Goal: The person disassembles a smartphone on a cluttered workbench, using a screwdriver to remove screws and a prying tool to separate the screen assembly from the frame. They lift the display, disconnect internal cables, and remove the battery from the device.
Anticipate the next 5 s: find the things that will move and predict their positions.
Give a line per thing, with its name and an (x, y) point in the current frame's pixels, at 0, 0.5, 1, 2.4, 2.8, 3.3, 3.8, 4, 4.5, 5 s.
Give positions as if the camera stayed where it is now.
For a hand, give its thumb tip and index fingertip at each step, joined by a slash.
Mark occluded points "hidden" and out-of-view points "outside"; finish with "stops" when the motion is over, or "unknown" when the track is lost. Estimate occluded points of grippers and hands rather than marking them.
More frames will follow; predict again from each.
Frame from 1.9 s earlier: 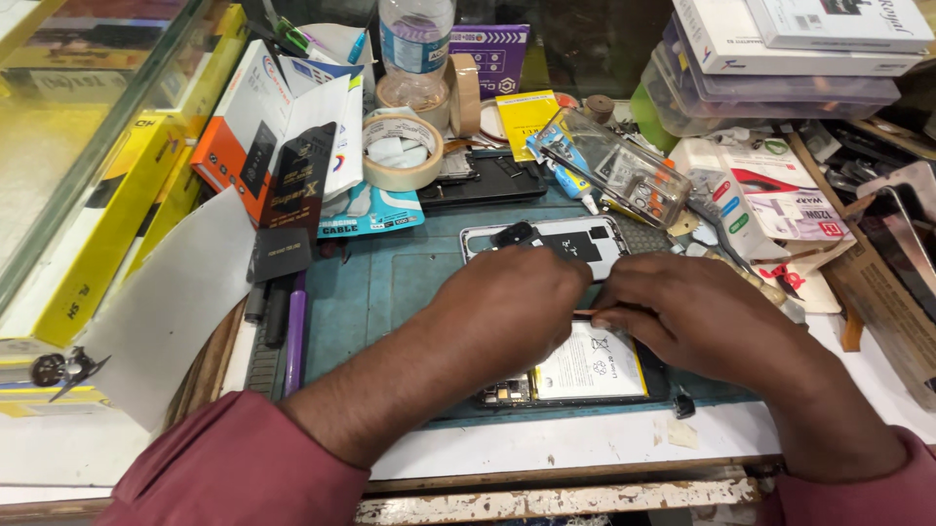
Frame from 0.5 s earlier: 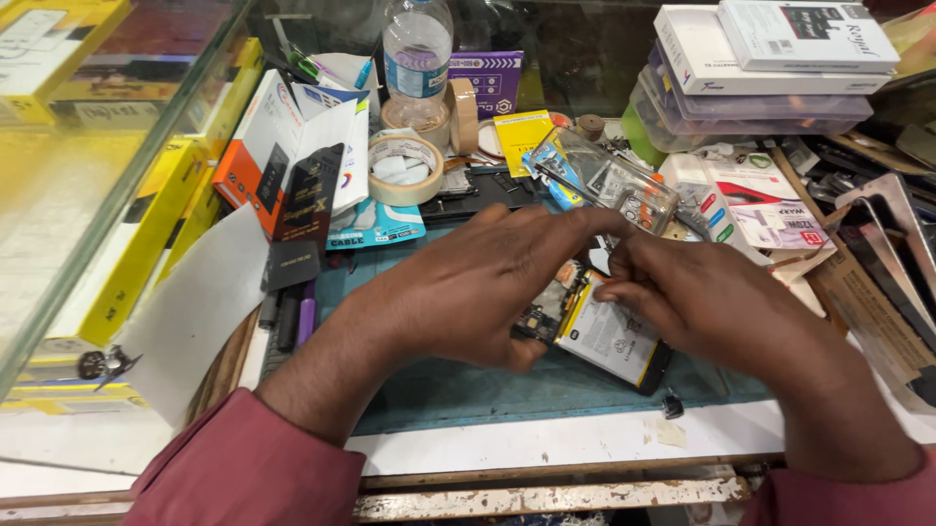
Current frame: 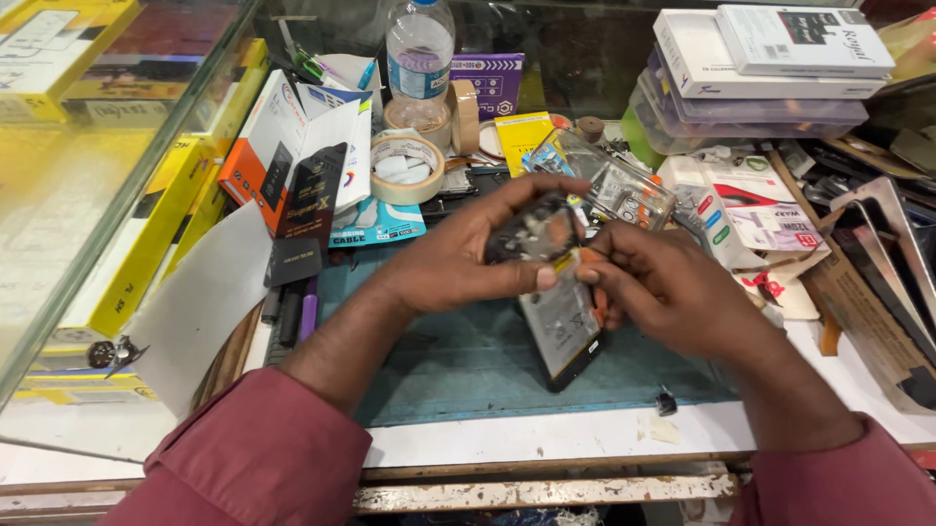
opened black smartphone frame: (553, 300) (551, 307) (512, 271) (457, 192) (465, 197) (459, 187) (460, 191) (462, 196) (476, 223) (509, 320)
white and yellow phone battery: (562, 317) (557, 328) (573, 309) (675, 304) (648, 356) (637, 352) (593, 248) (583, 242) (629, 242) (639, 225)
black phone speaker cover module: (576, 367) (569, 381) hidden (531, 267) (530, 275) (527, 260) (521, 265) (519, 269) (514, 308) (477, 410)
left hand: (556, 285)/(584, 188) (506, 187)/(573, 236) (490, 148)/(533, 192) (319, 88)/(445, 118) (335, 90)/(458, 124) (332, 82)/(449, 109) (348, 90)/(455, 121) (358, 96)/(460, 117) (414, 94)/(497, 139) (559, 204)/(598, 246)
right hand: (588, 270)/(596, 281) (575, 287)/(606, 301) (611, 288)/(618, 317) (666, 276)/(654, 248) (638, 389)/(620, 317) (644, 398)/(606, 313) (584, 280)/(618, 241) (575, 271)/(611, 239) (626, 265)/(659, 248) (640, 227)/(669, 222)

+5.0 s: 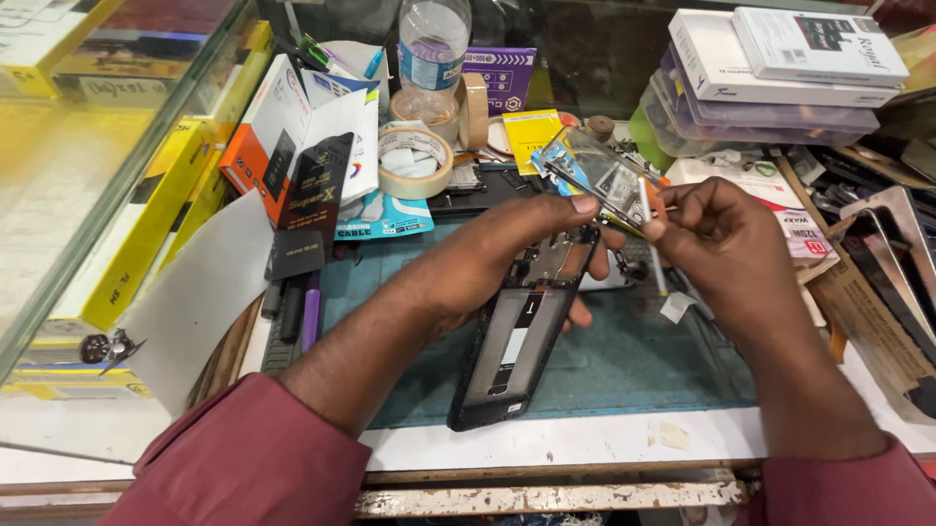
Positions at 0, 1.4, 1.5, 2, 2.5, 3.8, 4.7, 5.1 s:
opened black smartphone frame: (524, 321) (506, 255) (511, 260) (528, 305) (514, 267) (505, 263) (525, 277) (514, 269)
white and yellow phone battery: (654, 226) (587, 243) (594, 256) (607, 260) stops
black phone speaker cover module: (488, 413) (524, 349) (526, 353) (521, 396) (536, 365) (521, 353) (536, 351) (529, 357)
left hand: (583, 202)/(616, 247) (489, 122)/(552, 129) (490, 130)/(548, 138) (545, 180)/(599, 221) (488, 138)/(568, 180) (482, 143)/(561, 184) (488, 150)/(537, 149) (496, 151)/(552, 172)
right hand: (654, 228)/(684, 225) (582, 266)/(629, 252) (595, 236)/(624, 226) (617, 234)/(621, 213) (683, 223)/(654, 206) (614, 371)/(597, 356) (468, 146)/(455, 1) (592, 213)/(587, 194)

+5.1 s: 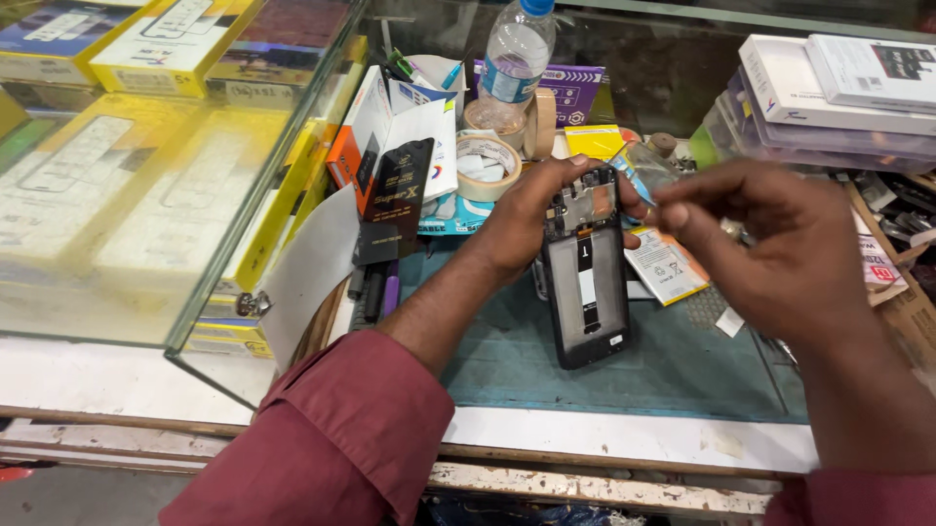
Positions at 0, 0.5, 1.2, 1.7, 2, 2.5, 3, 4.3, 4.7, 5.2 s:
opened black smartphone frame: (585, 267) (626, 295) (649, 301) (650, 304) (643, 300) (635, 290) (615, 276) (627, 226) (634, 278) (598, 355)
black phone speaker cover module: (594, 351) (644, 371) (663, 351) (663, 351) (662, 357) (651, 364) (634, 351) (652, 311) (706, 339) (685, 358)
left hand: (579, 157)/(629, 180) (618, 191)/(653, 206) (662, 212)/(679, 218) (669, 214)/(682, 219) (653, 201)/(673, 227) (637, 191)/(667, 223) (604, 158)/(645, 202) (640, 185)/(607, 134) (635, 158)/(628, 168) (647, 348)/(611, 326)
right hand: (673, 218)/(668, 200) (625, 278)/(641, 260) (653, 283)/(649, 267) (649, 289)/(661, 285) (647, 285)/(666, 257) (672, 290)/(671, 276) (719, 338)/(714, 305) (682, 289)/(680, 264) (693, 289)/(677, 275) (692, 297)/(666, 282)

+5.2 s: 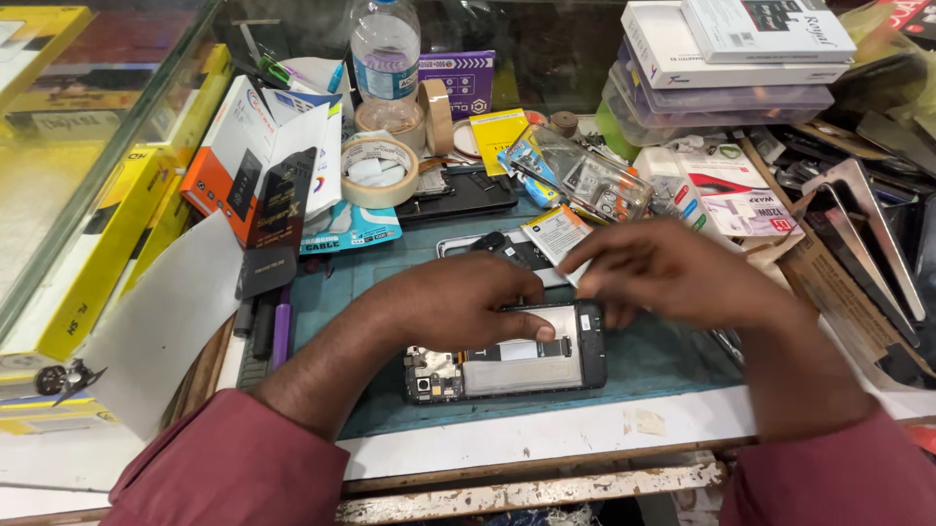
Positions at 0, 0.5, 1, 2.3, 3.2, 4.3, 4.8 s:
opened black smartphone frame: (506, 355) (509, 364) (508, 363) (502, 365) (499, 368) (486, 368) (487, 369)
thin metal pry tool: hidden (731, 333) (731, 333) (707, 319) (697, 258) (679, 263) (670, 277)
black phone speaker cover module: (591, 343) (590, 351) (586, 351) (582, 354) (577, 353) stops
left hand: (550, 341)/(519, 321) (541, 361)/(520, 321) (543, 354)/(514, 323) (537, 346)/(528, 316) (548, 414)/(539, 317) (534, 422)/(540, 315) (533, 424)/(539, 318)
right hand: (589, 280)/(566, 267) (747, 274)/(749, 278) (778, 280)/(770, 267) (676, 278)/(688, 278) (700, 203)/(695, 256) (612, 297)/(603, 288) (601, 315)/(599, 308)

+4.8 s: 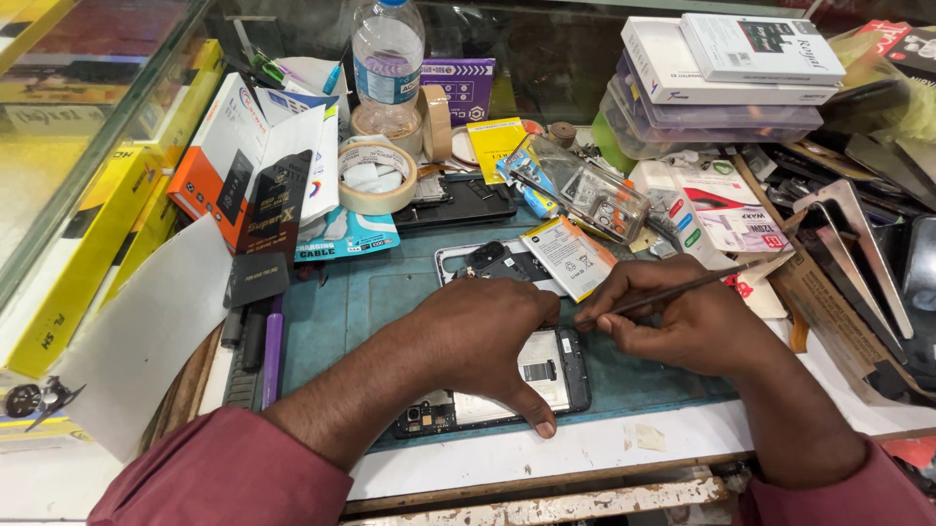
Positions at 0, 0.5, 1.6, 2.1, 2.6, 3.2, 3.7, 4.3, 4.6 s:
thin metal pry tool: (670, 291) (607, 263) (641, 250) (726, 220) (725, 223) (733, 245) (767, 234) (727, 204) (686, 214)
black phone speaker cover module: (575, 368) (578, 371) (575, 361) (626, 335) (592, 303) (574, 278) (474, 272) hidden hidden
left hand: (537, 440)/(541, 330) (541, 439)/(554, 333) (573, 413)/(533, 334) (558, 394)/(533, 334) (565, 324)/(584, 265) (561, 285)/(567, 269) (468, 272)/(481, 260) (531, 387)/(520, 314) (520, 428)/(513, 326)
right hand: (602, 328)/(600, 321) (588, 300)/(580, 312) (609, 300)/(593, 313) (679, 273)/(656, 286) (660, 273)/(633, 281) (663, 270)/(629, 258) (678, 229)/(651, 213) (658, 247)/(631, 267) (645, 256)/(617, 278)

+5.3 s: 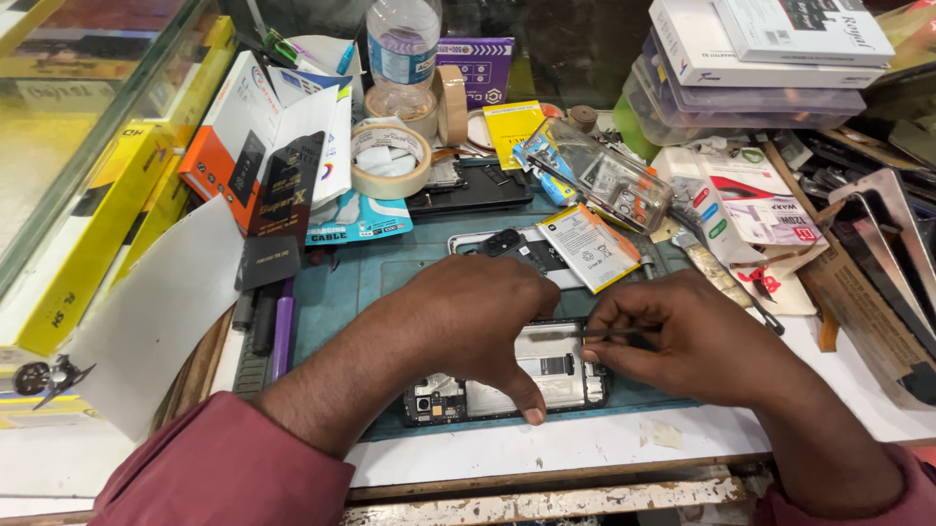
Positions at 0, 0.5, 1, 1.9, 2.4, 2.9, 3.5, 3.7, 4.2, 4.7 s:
opened black smartphone frame: (505, 374) (499, 374) (497, 375) (500, 373) (500, 374) (503, 371) (543, 353) stops
thin metal pry tool: (643, 336) (613, 337) (614, 332) (618, 332) (612, 336) (615, 295) (629, 275) (645, 259) (555, 384) (593, 350)
left hand: (526, 422)/(527, 326) (521, 417)/(534, 324) (520, 415)/(533, 322) (520, 415)/(535, 323) (520, 418)/(539, 321) (553, 336)/(543, 329) (513, 327)/(502, 322) (517, 329)/(515, 325) (516, 335)/(512, 341) (509, 357)/(513, 329)
right hand: (596, 360)/(593, 343) (588, 359)/(598, 341) (583, 357)/(595, 342) (599, 355)/(604, 350) (588, 352)/(588, 342) (589, 305)/(572, 296) (614, 294)/(611, 308) (618, 293)/(625, 285) (523, 399)/(504, 353) (577, 365)/(554, 337)

